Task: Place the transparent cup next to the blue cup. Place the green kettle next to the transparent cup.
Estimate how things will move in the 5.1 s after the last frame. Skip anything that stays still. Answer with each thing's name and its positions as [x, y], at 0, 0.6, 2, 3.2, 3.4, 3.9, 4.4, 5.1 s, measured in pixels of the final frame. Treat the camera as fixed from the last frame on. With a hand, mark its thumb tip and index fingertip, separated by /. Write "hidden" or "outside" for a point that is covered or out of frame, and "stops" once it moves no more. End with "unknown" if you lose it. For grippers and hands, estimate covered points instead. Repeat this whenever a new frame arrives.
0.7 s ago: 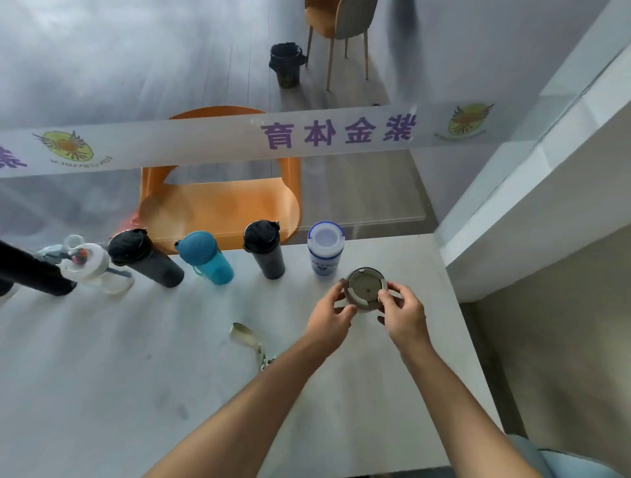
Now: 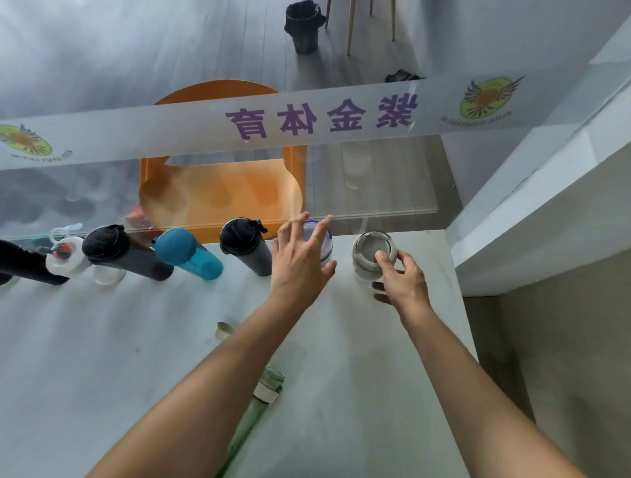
transparent cup with beige lid: [373, 256] [368, 244] stops
green bottle (kettle) with flip lid: [248, 418] [248, 418] outside outside [262, 471] [434, 289] [458, 235] [452, 231]
left hand: [329, 261]/[325, 220] [315, 260]/[321, 214] [204, 418]/[211, 396] [197, 443]/[217, 433] [281, 412]/[296, 397] [419, 283]/[420, 273] [440, 243]/[444, 224] [386, 264]/[387, 219]
right hand: [379, 250]/[385, 251] [373, 237]/[381, 239] [246, 398]/[241, 402] [243, 448]/[232, 441] [329, 412]/[311, 410] [458, 266]/[435, 271] [478, 218]/[459, 217] [422, 253]/[449, 228]

